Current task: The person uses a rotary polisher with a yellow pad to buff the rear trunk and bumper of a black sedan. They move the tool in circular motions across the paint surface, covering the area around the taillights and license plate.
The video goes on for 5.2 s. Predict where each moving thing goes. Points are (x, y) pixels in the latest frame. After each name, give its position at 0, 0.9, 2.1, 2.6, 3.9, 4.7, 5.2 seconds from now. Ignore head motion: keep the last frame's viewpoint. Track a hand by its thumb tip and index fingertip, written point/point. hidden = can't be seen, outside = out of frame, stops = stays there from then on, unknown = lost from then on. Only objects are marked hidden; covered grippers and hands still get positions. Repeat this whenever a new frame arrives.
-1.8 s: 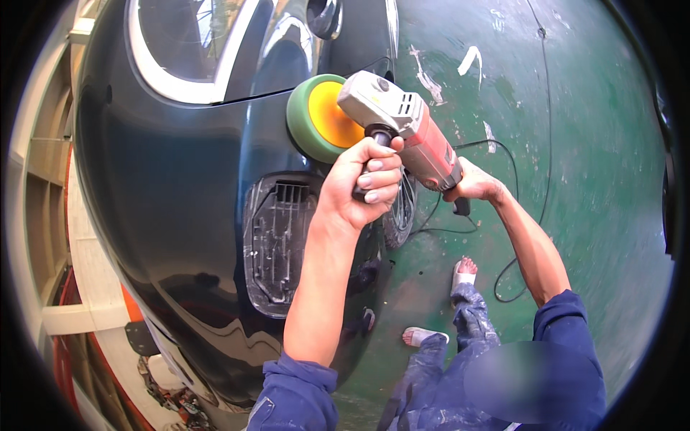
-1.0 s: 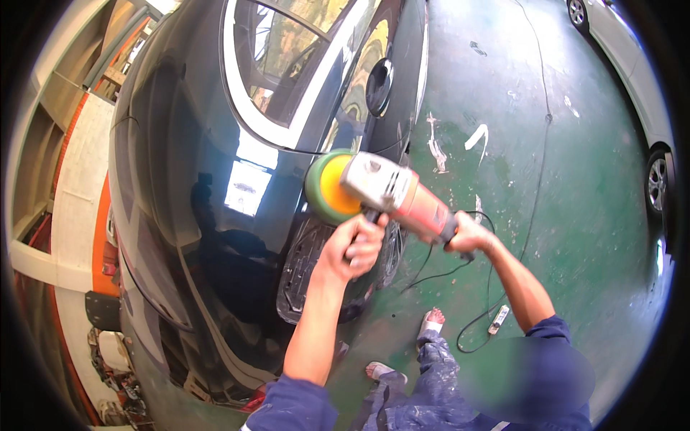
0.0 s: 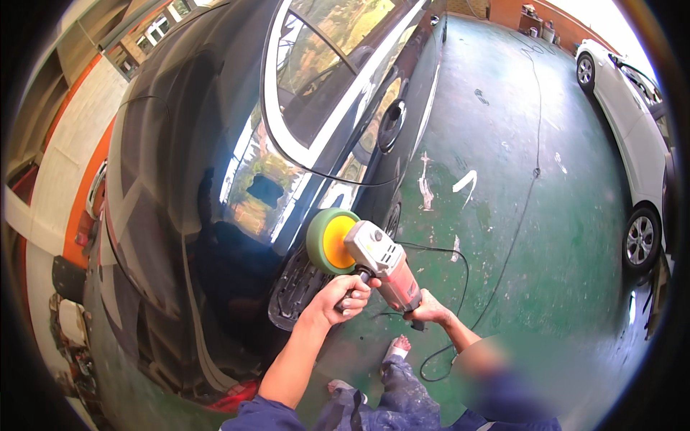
left hand: (364, 287)/(375, 285) (280, 382)/(290, 375) (263, 397)/(274, 395) (249, 412)/(262, 411) (244, 375)/(258, 373) (265, 399)/(275, 399) (312, 288)/(325, 290)
right hand: (406, 318)/(404, 308) (367, 341)/(363, 332) (349, 375)/(351, 367) (338, 388)/(342, 381) (333, 365)/(336, 357) (354, 382)/(355, 374) (388, 318)/(389, 310)

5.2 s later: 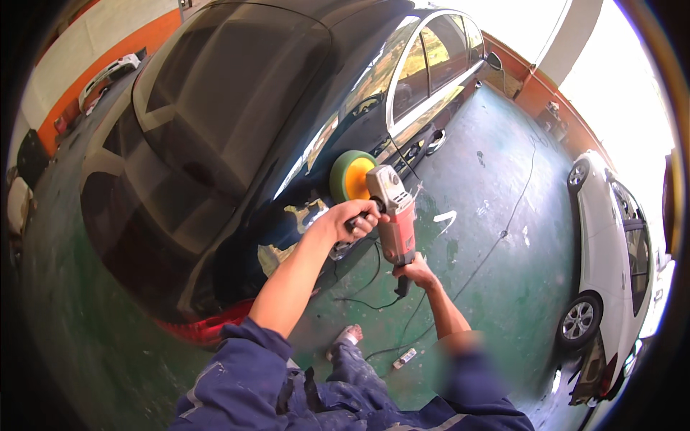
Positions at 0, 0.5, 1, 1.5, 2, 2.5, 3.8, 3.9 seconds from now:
left hand: (375, 214)/(384, 220) (243, 349)/(257, 347) (275, 278)/(287, 281) (309, 270)/(318, 275) (331, 286)/(339, 290) (351, 250)/(357, 256) (339, 247)/(339, 252) (343, 243)/(343, 249)
right hand: (394, 275)/(396, 269) (316, 349)/(319, 342) (339, 310)/(342, 303) (352, 310)/(354, 300) (379, 304)/(382, 299) (379, 294)/(381, 287) stops

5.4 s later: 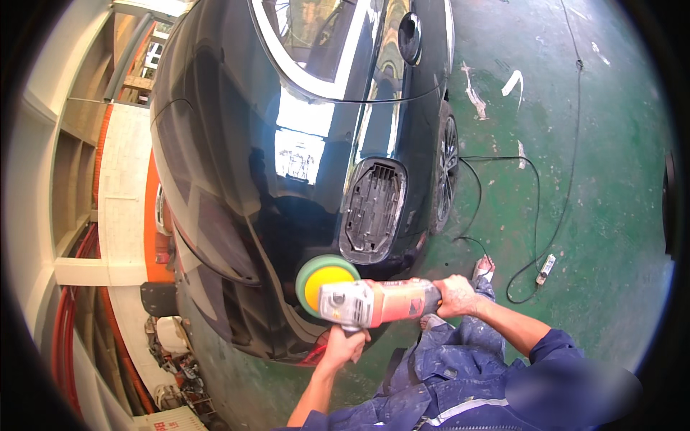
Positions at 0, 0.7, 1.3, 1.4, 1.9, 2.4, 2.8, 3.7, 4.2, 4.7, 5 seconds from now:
left hand: (364, 334)/(367, 336) (379, 321)/(383, 325) (387, 303)/(379, 293) (381, 324)/(371, 317) (408, 195)/(402, 200) (375, 276)/(369, 280) (382, 168)/(379, 171) (338, 170)/(334, 176) (374, 232)/(370, 234) (308, 149)/(304, 153) (297, 76)/(302, 79)
right hand: (442, 304)/(439, 293) (463, 287)/(461, 275) (457, 266)/(454, 255) (447, 279)/(441, 267) (467, 165)/(461, 158) (438, 209)/(427, 200) (452, 149)/(450, 145) (420, 141)/(418, 135) (442, 196)/(439, 190) (406, 126)/(402, 121) (411, 93)/(408, 90)

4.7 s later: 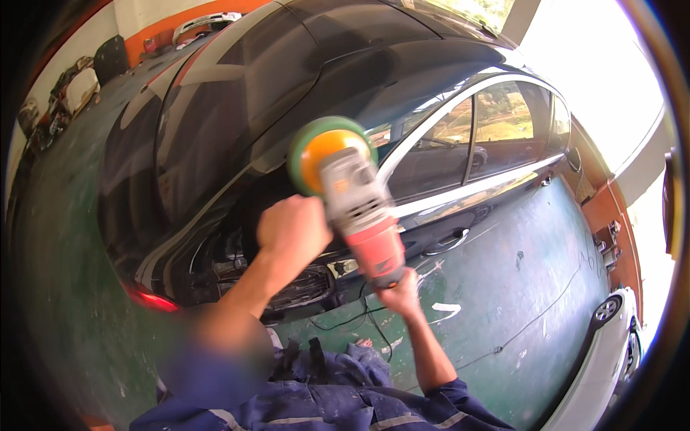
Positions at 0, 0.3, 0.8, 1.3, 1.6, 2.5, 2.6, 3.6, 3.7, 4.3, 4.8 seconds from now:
left hand: (323, 228)/(317, 223) (388, 190)/(386, 194) (226, 323)/(222, 314) (164, 318)/(162, 319) (219, 324)/(216, 320) (123, 304)/(122, 303) (121, 305)/(120, 303) (111, 301)/(110, 296) (107, 295)/(107, 292) (152, 346)/(156, 346) (134, 344)/(139, 344)
right hand: (375, 283)/(377, 277) (403, 271)/(405, 268) (296, 331)/(298, 322) (224, 344)/(231, 331) (294, 339)/(297, 328) (153, 342)/(161, 338) (151, 348)/(160, 344) (143, 342)/(148, 339) (140, 338)/(144, 335) (169, 348)/(177, 348) (155, 343)/(161, 341)

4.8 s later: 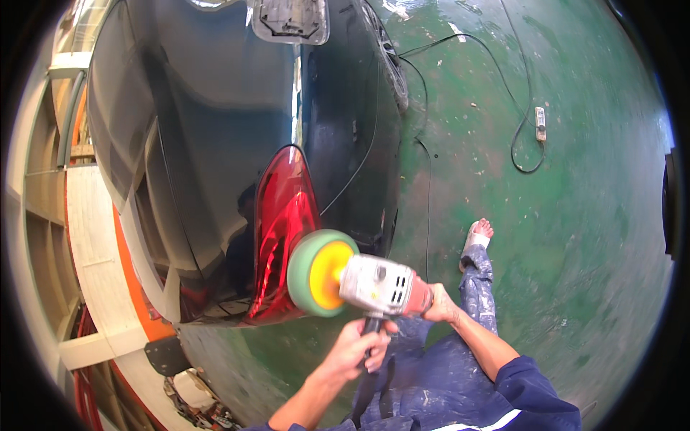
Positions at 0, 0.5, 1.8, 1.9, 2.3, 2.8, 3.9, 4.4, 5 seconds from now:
left hand: (388, 337)/(393, 328) (410, 203)/(417, 200) (402, 220)/(404, 216) (396, 186)/(399, 184) (405, 88)/(415, 86) (402, 106)/(410, 105) outside (390, 26)/(397, 26) outside
right hand: (411, 310)/(409, 297) (415, 246)/(417, 238) (434, 222)/(423, 209) (436, 197)/(426, 185) (429, 153)/(429, 147) (424, 166)/(424, 158) (417, 48)/(417, 46) (426, 87)/(424, 84) (411, 39)/(409, 37)

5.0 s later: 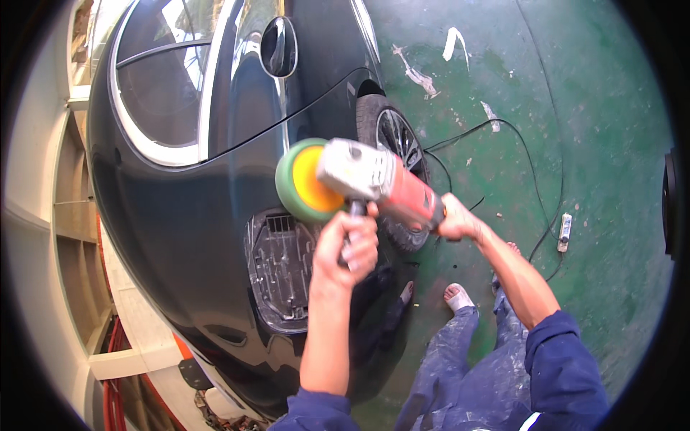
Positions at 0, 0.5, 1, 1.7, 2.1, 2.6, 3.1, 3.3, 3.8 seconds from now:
left hand: (359, 217)/(375, 206) (355, 233)/(370, 222) (378, 197)/(392, 190) (346, 214)/(362, 205) (392, 226)/(403, 220) (315, 223)/(329, 211) (330, 248)/(340, 237) (303, 190)/(313, 180) (394, 247)/(397, 240)
right hand: (430, 229)/(429, 220) (442, 220)/(441, 214) (433, 218)/(436, 207) (422, 224)/(431, 212) (438, 250)/(441, 239) (434, 198)/(437, 188) (449, 205)/(450, 199) (432, 172)/(436, 165) (434, 241)/(431, 227)

